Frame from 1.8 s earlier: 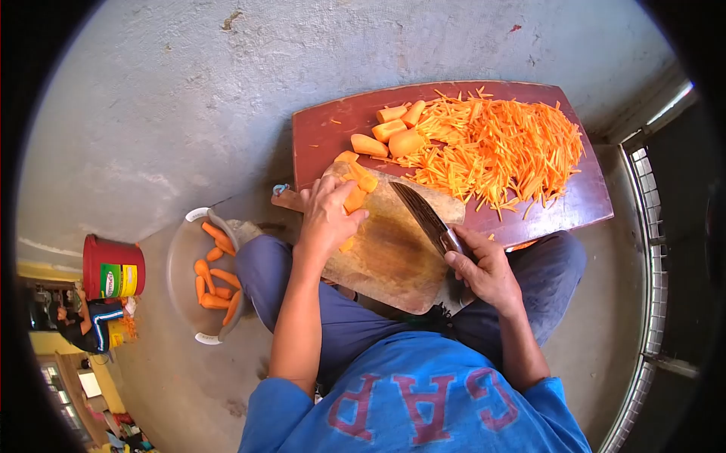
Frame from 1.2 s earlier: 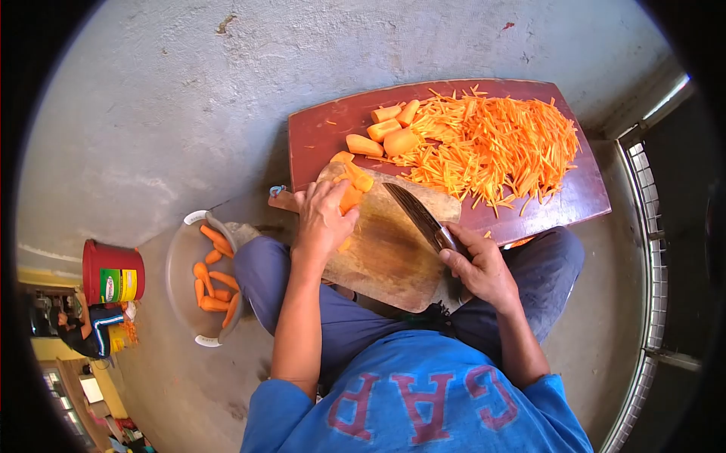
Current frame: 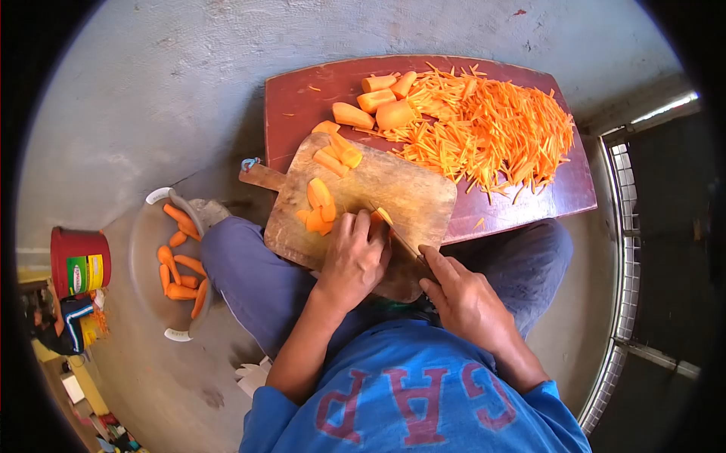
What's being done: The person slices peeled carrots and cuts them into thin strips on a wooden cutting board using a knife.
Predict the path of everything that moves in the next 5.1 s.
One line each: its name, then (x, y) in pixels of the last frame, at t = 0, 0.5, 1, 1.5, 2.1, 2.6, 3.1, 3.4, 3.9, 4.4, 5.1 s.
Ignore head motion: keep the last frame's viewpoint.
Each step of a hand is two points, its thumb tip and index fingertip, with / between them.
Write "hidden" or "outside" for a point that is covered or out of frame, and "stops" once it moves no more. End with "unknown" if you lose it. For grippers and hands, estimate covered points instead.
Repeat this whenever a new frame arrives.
kitchen knife: (406, 245) (393, 224) (395, 235) (384, 221) (388, 229) (376, 218) (377, 221) (371, 219) (374, 223) (378, 230) (374, 236)
left hand: (385, 243)/(383, 227) (385, 248)/(384, 222) (385, 247)/(383, 225) (383, 245)/(383, 224) (374, 246)/(380, 223) (373, 246)/(382, 227) (373, 246)/(378, 229) (366, 252)/(379, 230) (364, 249)/(377, 230) (361, 254)/(374, 236) (360, 253)/(372, 240)
right hand: (424, 286)/(426, 247) (412, 272)/(413, 246) (415, 280)/(417, 249) (406, 267)/(408, 239) (410, 274)/(411, 246) (398, 260)/(398, 232) (398, 261)/(396, 231) (396, 265)/(393, 234) (397, 264)/(396, 238) (402, 274)/(399, 245) (394, 274)/(394, 243)

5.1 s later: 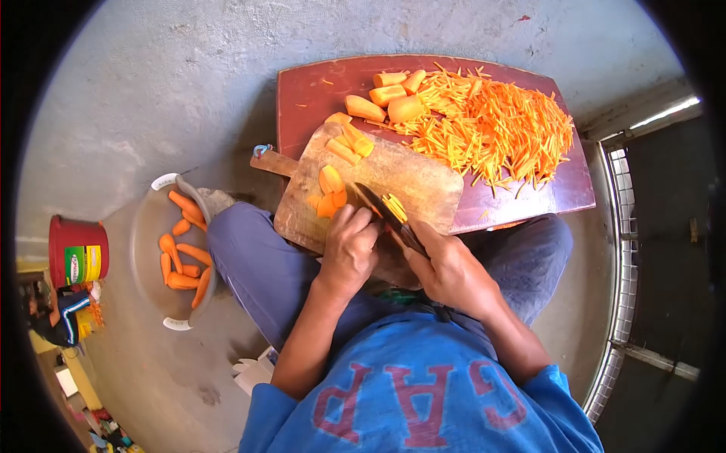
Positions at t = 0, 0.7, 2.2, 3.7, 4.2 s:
kitchen knife: (388, 217) (396, 214) (442, 165) (421, 224) (429, 221)
oval carrot slices: (331, 182) (331, 182) (332, 188) (387, 216) (395, 208)
left hand: (370, 238)/(383, 226) (367, 236)/(380, 227) (331, 217)/(320, 184) (390, 232)/(386, 202) (396, 220)/(391, 193)
right hand: (406, 255)/(407, 225) (415, 254)/(412, 230) (458, 200)/(455, 187) (442, 258)/(440, 236) (448, 259)/(448, 233)

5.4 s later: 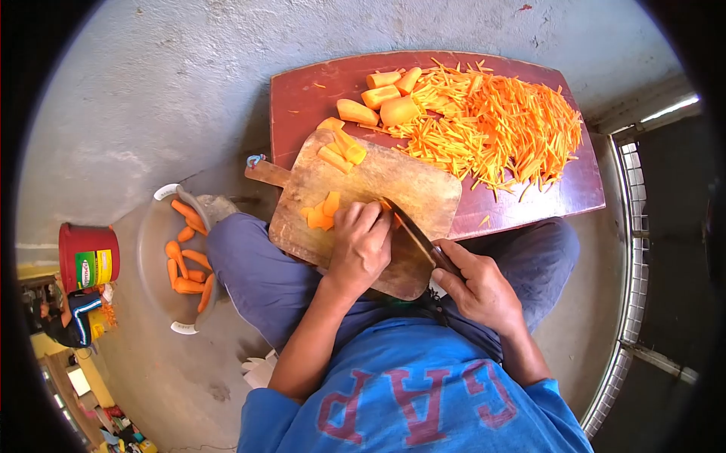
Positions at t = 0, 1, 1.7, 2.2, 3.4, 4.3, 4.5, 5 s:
kitchen knife: (417, 234) (399, 227) (382, 212) (386, 209) (413, 241) (401, 243) (397, 235) (391, 236)
left hand: (388, 228)/(391, 213) (382, 230)/(387, 220) (382, 231)/(383, 223) (380, 226)/(382, 220) (382, 239)/(387, 225) (383, 249)/(390, 230) (377, 249)/(388, 232) (375, 251)/(385, 235)
right hand: (434, 276)/(435, 251) (418, 268)/(420, 247) (403, 252)/(404, 231) (408, 249)/(411, 229) (434, 282)/(436, 259) (417, 286)/(424, 268) (417, 280)/(417, 256) (410, 282)/(412, 259)

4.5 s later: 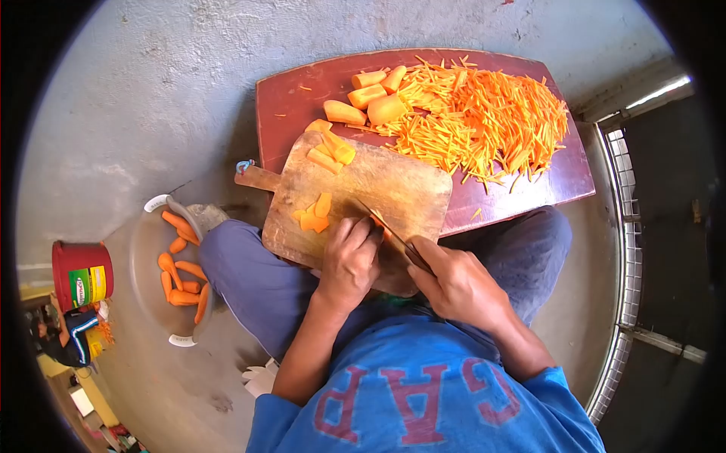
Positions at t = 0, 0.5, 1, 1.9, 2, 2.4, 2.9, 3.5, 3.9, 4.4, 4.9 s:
kitchen knife: (391, 232) (385, 233) (374, 225) (384, 241) (379, 235) (391, 254) (446, 149) (411, 222) (410, 237) (391, 221) (379, 213)
narrow rectangular carrot slices: (324, 161) (324, 161) (324, 161) (324, 161) (324, 161) (324, 161) (327, 170) (384, 220) (385, 223) (383, 214) (379, 209)
left hand: (372, 248)/(382, 230) (370, 249)/(379, 233) (369, 246)/(376, 230) (373, 242)/(374, 239) (372, 243)/(373, 239) (351, 233)/(353, 230) (336, 187)/(320, 156) (392, 241)/(385, 219) (389, 238)/(384, 216) (386, 237)/(386, 223) (379, 239)/(384, 225)
right hand: (414, 275)/(413, 252) (408, 278)/(408, 255) (399, 268)/(397, 244) (407, 279)/(405, 252) (401, 275)/(399, 249) (418, 291)/(414, 270) (464, 182)/(468, 185) (435, 264)/(435, 244) (430, 279)/(433, 258) (412, 261)/(419, 246) (403, 254)/(401, 229)

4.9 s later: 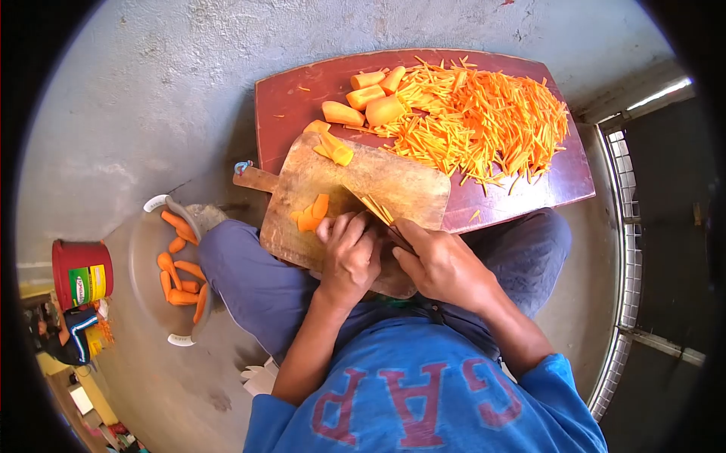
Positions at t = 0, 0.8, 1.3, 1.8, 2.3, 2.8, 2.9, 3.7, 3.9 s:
kitchen knife: (375, 215) (377, 221) (382, 233) (376, 231) (390, 230) (393, 224) (425, 176) (411, 190) (412, 190)
narrow rectangular carrot slices: (377, 211) (377, 213) (376, 215) (377, 216) (375, 231) hidden hidden hidden hidden
left hand: (376, 241)/(381, 227) (375, 242)/(379, 231) (374, 244)/(375, 237) (373, 242)/(376, 236) (370, 232)/(369, 230) (337, 225)/(333, 217) (339, 223)/(332, 210) (343, 164)/(338, 144) (340, 164)/(338, 149)
right hand: (400, 256)/(398, 232) (401, 262)/(399, 236) (406, 277)/(406, 251) (399, 270)/(399, 248) (413, 274)/(414, 255) (424, 254)/(422, 236) (445, 206)/(446, 193) (429, 226)/(427, 201) (428, 228)/(428, 201)

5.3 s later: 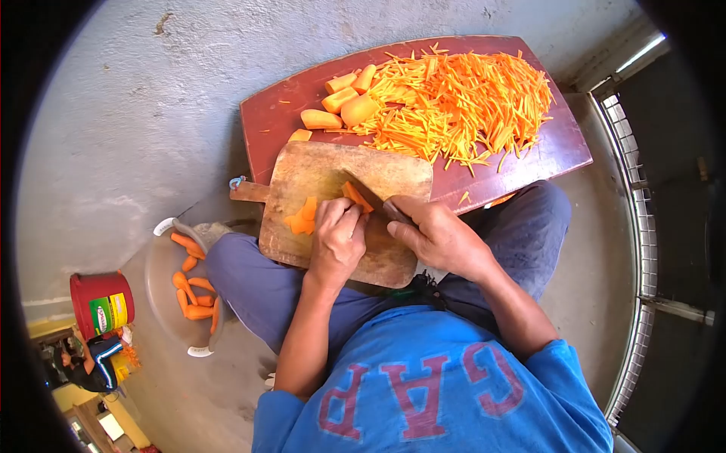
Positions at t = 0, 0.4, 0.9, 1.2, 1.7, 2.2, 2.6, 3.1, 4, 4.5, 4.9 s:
kitchen knife: (370, 197) (373, 213) (347, 196) (350, 203) (336, 195) (362, 219) (359, 216) (346, 204) (366, 203) (365, 181) (359, 213)
left hand: (362, 217)/(361, 207) (357, 227)/(365, 207) (358, 233)/(363, 212) (357, 231)/(361, 208) (352, 229)/(356, 212) (356, 233)/(359, 216) (355, 236)/(357, 218) (352, 235)/(357, 220) (355, 213)/(353, 195) (353, 211)/(352, 199) (332, 207)/(329, 201)
right hand: (391, 229)/(389, 212) (402, 250)/(400, 228) (374, 235)/(374, 216) (376, 242)/(374, 217) (365, 233)/(362, 209) (390, 259)/(387, 232) (384, 253)/(387, 235) (369, 240)/(368, 222) (391, 233)/(395, 221) (388, 210)/(392, 206) (389, 240)/(386, 228)

